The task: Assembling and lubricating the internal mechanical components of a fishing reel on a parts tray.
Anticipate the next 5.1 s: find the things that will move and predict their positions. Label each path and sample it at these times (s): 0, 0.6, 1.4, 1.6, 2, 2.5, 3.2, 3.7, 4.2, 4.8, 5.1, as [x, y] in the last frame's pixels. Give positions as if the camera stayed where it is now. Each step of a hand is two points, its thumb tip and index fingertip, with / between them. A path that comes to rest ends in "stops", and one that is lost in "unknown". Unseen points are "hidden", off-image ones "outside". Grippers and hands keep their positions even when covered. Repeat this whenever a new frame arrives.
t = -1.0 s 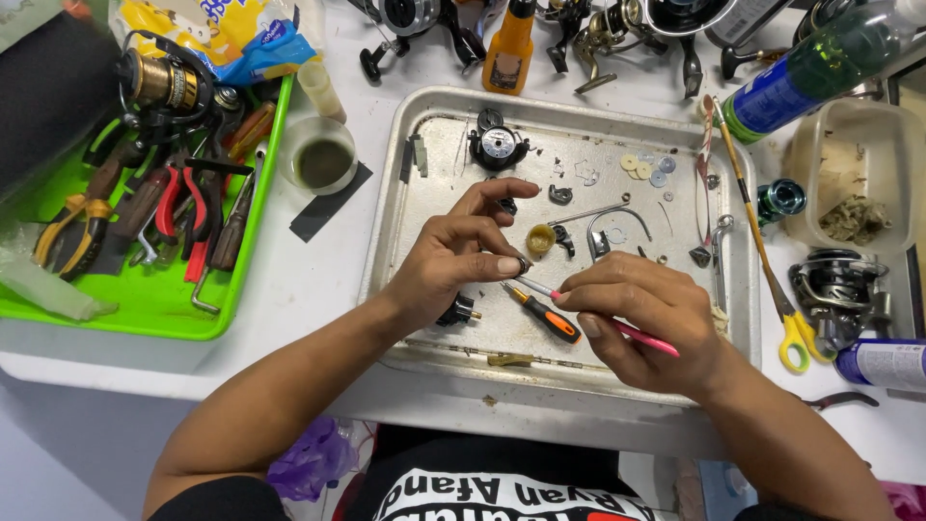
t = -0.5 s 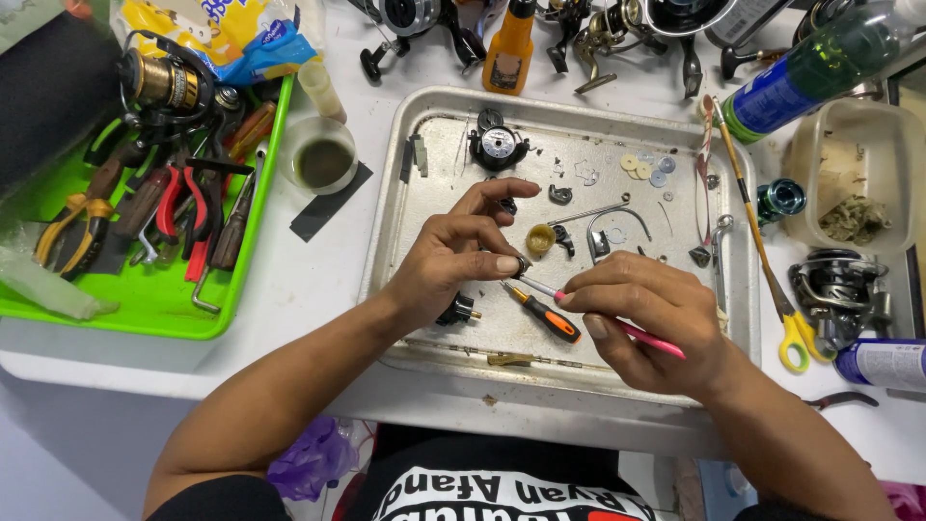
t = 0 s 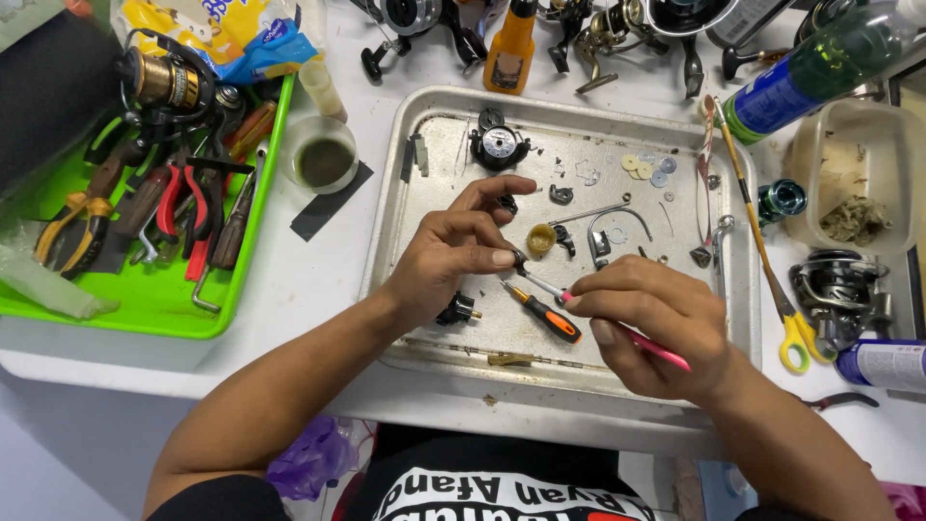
pink-handled small brush: [605, 318] [644, 304] [590, 230] [587, 232] [608, 223] [619, 252] [618, 261] [624, 277] [593, 292] [628, 242] [596, 246]
small metal ball bearing: [517, 258] [521, 251] [502, 246] [503, 248] [507, 251] [514, 263] [514, 266] [509, 238] [507, 233] [516, 249] [532, 267]
left hand: [511, 261]/[513, 264] [518, 257]/[518, 256] [495, 254]/[495, 240] [496, 257]/[498, 240] [501, 260]/[499, 245] [505, 271]/[508, 259] [509, 275]/[511, 263] [502, 245]/[497, 235] [500, 238]/[501, 231] [513, 258]/[511, 247] [535, 273]/[532, 258]
right hand: [597, 318]/[573, 307] [638, 296]/[611, 289] [564, 235]/[565, 228] [561, 237]/[563, 231] [590, 224]/[589, 221] [630, 244]/[614, 248] [630, 252]/[614, 258] [631, 282]/[608, 263] [591, 300]/[574, 280] [621, 280]/[600, 250] [553, 284]/[562, 259]

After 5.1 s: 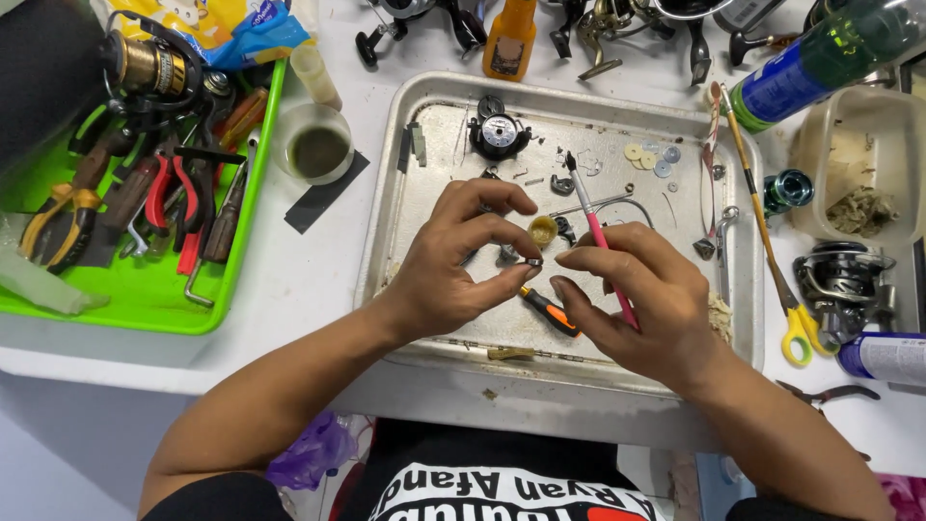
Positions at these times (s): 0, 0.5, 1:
small metal ball bearing: [534, 262] [546, 271] [551, 271]

